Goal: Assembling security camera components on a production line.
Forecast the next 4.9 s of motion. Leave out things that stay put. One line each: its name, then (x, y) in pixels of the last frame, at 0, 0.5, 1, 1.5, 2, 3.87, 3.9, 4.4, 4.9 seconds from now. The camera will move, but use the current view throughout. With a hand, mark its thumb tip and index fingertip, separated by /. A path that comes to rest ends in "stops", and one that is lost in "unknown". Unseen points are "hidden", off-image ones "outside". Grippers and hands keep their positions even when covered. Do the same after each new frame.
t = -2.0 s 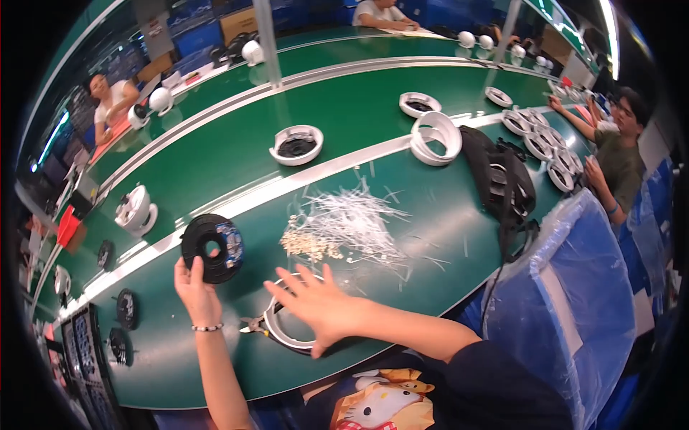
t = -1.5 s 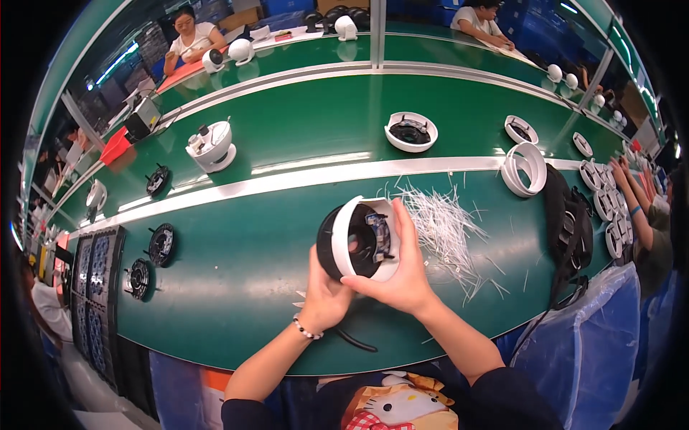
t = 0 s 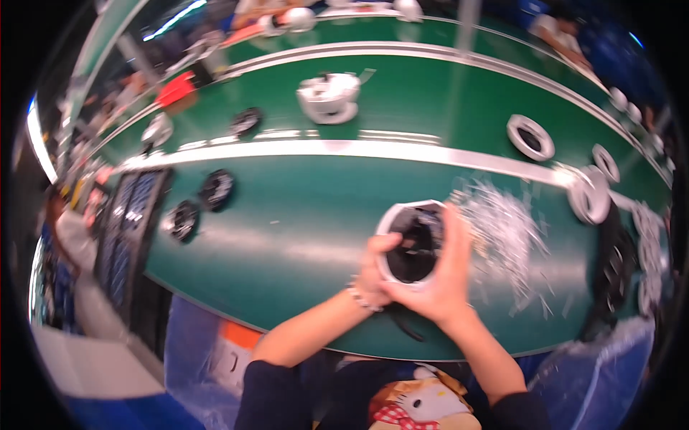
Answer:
black disc with circuit board: (415, 245) (413, 251) (398, 246) (442, 210) (475, 128) (559, 143) stops
white plastic ring housing: (415, 245) (420, 248) (405, 245) (440, 205) (478, 128) (560, 144) stops
black and yellow cutting pliers: (401, 320) (401, 320) (401, 320) (401, 320) (401, 320) (508, 106) (509, 106) (517, 110) (539, 111)
white camera body: (328, 98) (328, 98) (328, 98) (328, 98) (328, 98) (463, 96) (464, 95) (484, 100) (547, 130)
left hand: (398, 229)/(431, 218) (373, 210)/(427, 215) (385, 233)/(417, 217) (370, 204)/(408, 185) (465, 106)/(474, 113) (478, 93)/(476, 92) (479, 94)/(477, 93) (491, 96)/(489, 96) (504, 78)/(501, 79)
right hand: (393, 279)/(455, 211) (408, 291)/(451, 205) (387, 282)/(450, 211) (361, 294)/(431, 221) (414, 354)/(421, 292) (523, 130)/(524, 112) (527, 130)/(527, 111) (534, 129)/(537, 113) (553, 127)/(557, 119)

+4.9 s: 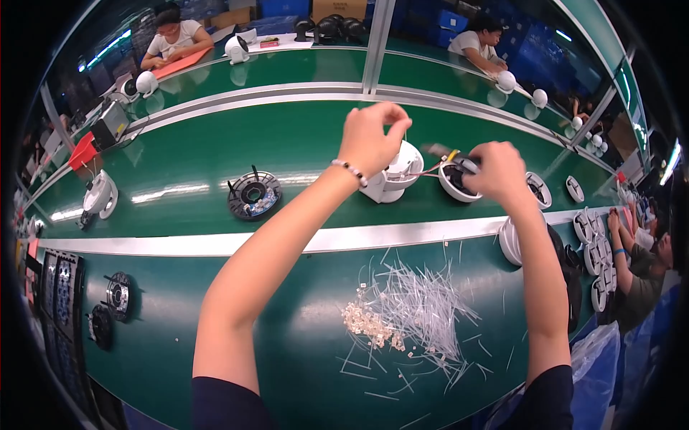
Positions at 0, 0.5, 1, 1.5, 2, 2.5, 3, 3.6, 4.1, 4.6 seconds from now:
black and yellow cutting pliers: (454, 159) (368, 402) (311, 417) stops
black disc with circuit board: (254, 195) (274, 190) (256, 277) (254, 345) (227, 366) (223, 364) (250, 380) (337, 393) (330, 413) (319, 419)
white plastic ring housing: (515, 239) (515, 239) (515, 239) (529, 228) (544, 224) (324, 412) (334, 384) (357, 387) (337, 412) (326, 420)
left hand: (408, 125)/(404, 126) (275, 177)/(263, 157) (233, 265)/(232, 245) (219, 300)/(241, 293) (216, 303)/(238, 295) (205, 305)/(226, 294) (225, 321)/(242, 303) (304, 357)/(298, 318) (271, 337)/(320, 328) (271, 341)/(320, 331)
right hand: (473, 173)/(478, 160) (404, 406)/(388, 378) (344, 410)/(349, 383) (522, 239)/(525, 236) (531, 238)/(532, 237) (312, 426)/(311, 407) (328, 383)/(362, 303) (326, 378)/(386, 301) (311, 403)/(358, 325) (313, 416)/(347, 336)

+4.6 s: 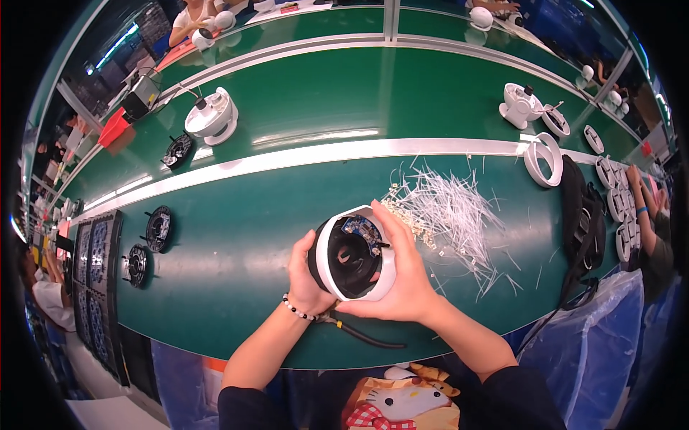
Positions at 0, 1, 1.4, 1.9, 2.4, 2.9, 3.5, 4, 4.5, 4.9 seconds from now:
black and yellow cutting pliers: (342, 324) (342, 324) (342, 324) (342, 324) (342, 324) (363, 288) (453, 187) (454, 189) (433, 186) (407, 214)
black disc with circuit board: (349, 256) (348, 263) (343, 248) (340, 244) (377, 112) (497, 111) stops
white plastic ring housing: (356, 254) (347, 265) (344, 249) (345, 241) (378, 112) (497, 110) stops
white camera body: (211, 116) (211, 116) (211, 116) (211, 116) (211, 116) (298, 84) (477, 140) (493, 150) (452, 74) (385, 69)
left hand: (307, 229)/(353, 222) (310, 235)/(357, 226) (304, 233)/(341, 212) (296, 211)/(339, 210) (341, 102)/(351, 106) (291, 99)/(296, 96) (358, 183)/(365, 149) (357, 187)/(358, 137) (347, 94)/(344, 80) (343, 84)/(353, 86)
right hand: (343, 307)/(378, 211) (346, 312)/(358, 219) (334, 296)/(369, 208) (366, 278)/(362, 245) (385, 351)/(350, 301) (409, 304)/(386, 270) (469, 218)/(427, 201) (463, 212)/(430, 203) (438, 220)/(410, 199) (421, 250)/(390, 226)

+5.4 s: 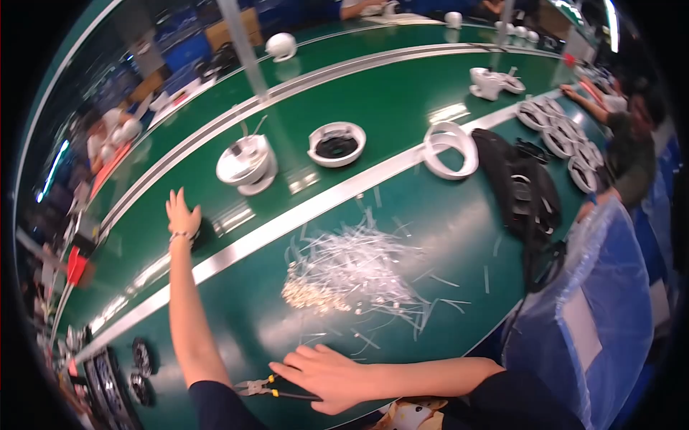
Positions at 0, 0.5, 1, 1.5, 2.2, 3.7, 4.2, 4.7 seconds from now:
black and yellow cutting pliers: (273, 387) (300, 384) (296, 407) stops
black disc with circuit board: (199, 231) (219, 238) (209, 313) (199, 344) (180, 343) (238, 375) (240, 380) (232, 378)
white plastic ring housing: (450, 150) (450, 150) (463, 145) (466, 129) (311, 364) (280, 346) (281, 352) (270, 352)
left hand: (194, 205)/(183, 192) (222, 224)/(209, 219) (213, 283)/(210, 283) (208, 311)/(207, 309) (203, 327)/(189, 312) (230, 333)/(260, 317) (218, 338)/(271, 319) (230, 358)/(258, 322)
right hand: (319, 396)/(279, 364) (329, 395)/(299, 369) (464, 152)/(471, 135) (466, 136)/(469, 133) (311, 408)/(309, 401) (289, 392)/(264, 315) (296, 391)/(259, 321) (282, 390)/(259, 322)

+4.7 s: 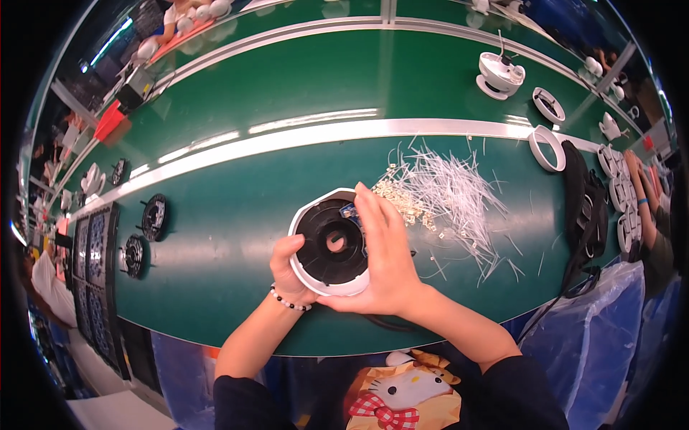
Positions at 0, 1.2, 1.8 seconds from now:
black disc with circuit board: (334, 243) (358, 228) (373, 88)
white plastic ring housing: (335, 243) (360, 225) (373, 88)
left hand: (294, 233)/(339, 204) (314, 199)/(342, 196) (357, 85)/(356, 90)
right hand: (332, 292)/(363, 196) (400, 254)/(405, 213) (535, 179)/(544, 163)

